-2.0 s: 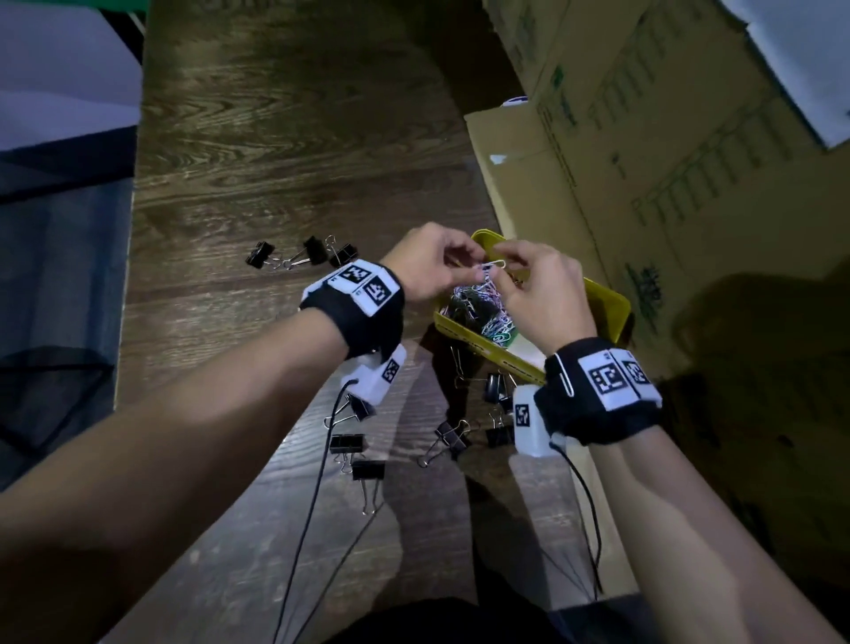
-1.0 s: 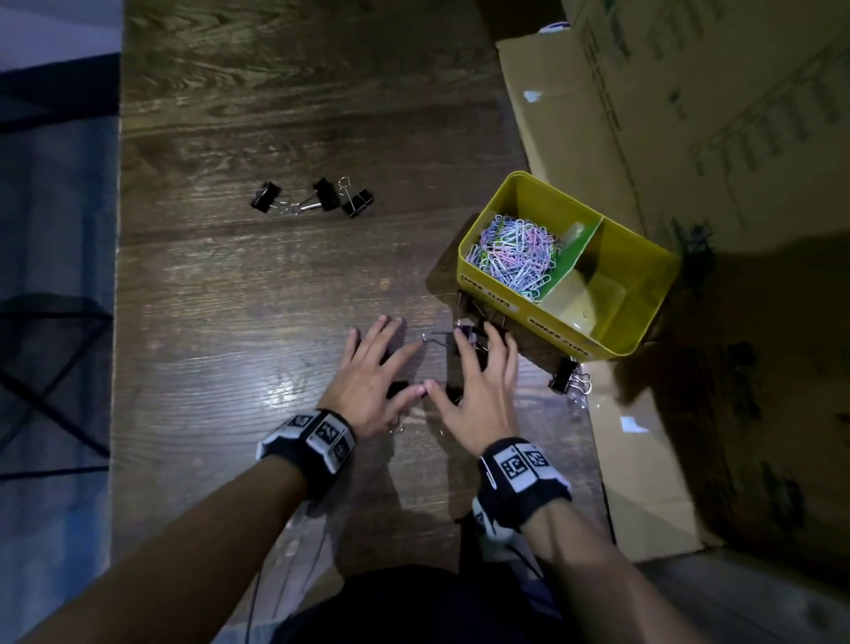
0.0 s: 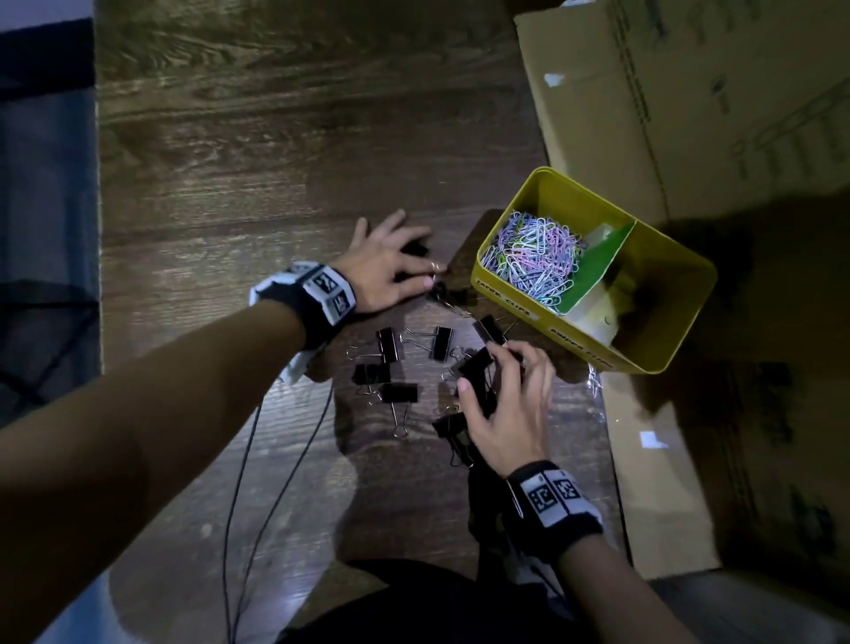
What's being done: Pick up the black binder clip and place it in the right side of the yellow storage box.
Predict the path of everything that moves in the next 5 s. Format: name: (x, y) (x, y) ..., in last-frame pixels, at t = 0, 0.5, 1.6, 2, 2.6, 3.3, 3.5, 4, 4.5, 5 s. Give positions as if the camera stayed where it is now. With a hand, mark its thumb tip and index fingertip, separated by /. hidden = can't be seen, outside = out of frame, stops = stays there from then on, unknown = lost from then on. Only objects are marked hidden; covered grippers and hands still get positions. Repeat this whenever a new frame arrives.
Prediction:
yellow storage box: (594, 272) (594, 272) (594, 272) (594, 272) (594, 272) (594, 272) (594, 272) (581, 272) (476, 272) (435, 290)
bunch of black binder clips: (418, 255) (449, 371) (381, 358) (353, 325) (373, 391) (396, 355) (588, 361) (517, 365) stops
bunch of black binder clips: (481, 369) (464, 407) (453, 357) (440, 335) (367, 304) (610, 321) (727, 343) (534, 357) stops
black binder clips: hidden hidden hidden hidden hidden hidden hidden hidden (363, 375) (371, 413)
left hand: (431, 282)/(441, 265) (448, 388)/(471, 340) (384, 359)/(387, 334) (354, 338)/(340, 314) (384, 415)/(378, 362) (420, 286)/(442, 308) (610, 282)/(597, 291) (648, 297)/(649, 290) (364, 400)/(387, 384) (386, 438)/(379, 414)
right hand: (466, 378)/(492, 346) (441, 408)/(458, 375) (437, 340)/(435, 333) (408, 319)/(407, 308) (374, 320)/(362, 279) (616, 257)/(580, 239) (692, 279)/(676, 261) (666, 307)/(691, 272) (570, 306)/(606, 230) (490, 420)/(494, 382)

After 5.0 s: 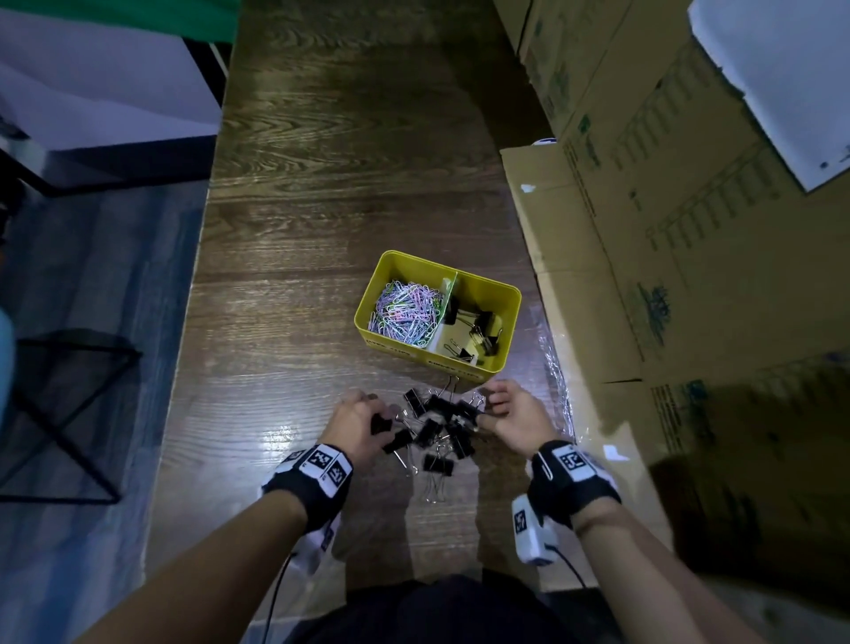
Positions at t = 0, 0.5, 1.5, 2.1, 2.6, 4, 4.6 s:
black binder clips: (380, 424) (362, 395) (372, 387) (464, 331) (455, 328) stops
black binder clips: (469, 412) (516, 399) (493, 393) (480, 335) (470, 322) stops
black binder clip: (397, 442) (397, 442) (397, 442) (399, 443) (400, 444) (425, 430) (392, 414)
black binder clips: (438, 465) (438, 465) (438, 465) (438, 465) (438, 465) (446, 466) (518, 373)
left hand: (392, 438)/(388, 419) (356, 380)/(380, 374) (372, 375)/(387, 361) (489, 293)/(485, 284) (409, 436)/(408, 417) (436, 442)/(434, 415) (396, 397)/(401, 405)
right hand: (477, 422)/(481, 393) (527, 392)/(519, 394) (487, 394)/(488, 384) (484, 304)/(488, 281) (459, 445)/(450, 426) (446, 479)/(449, 463) (514, 367)/(499, 346)

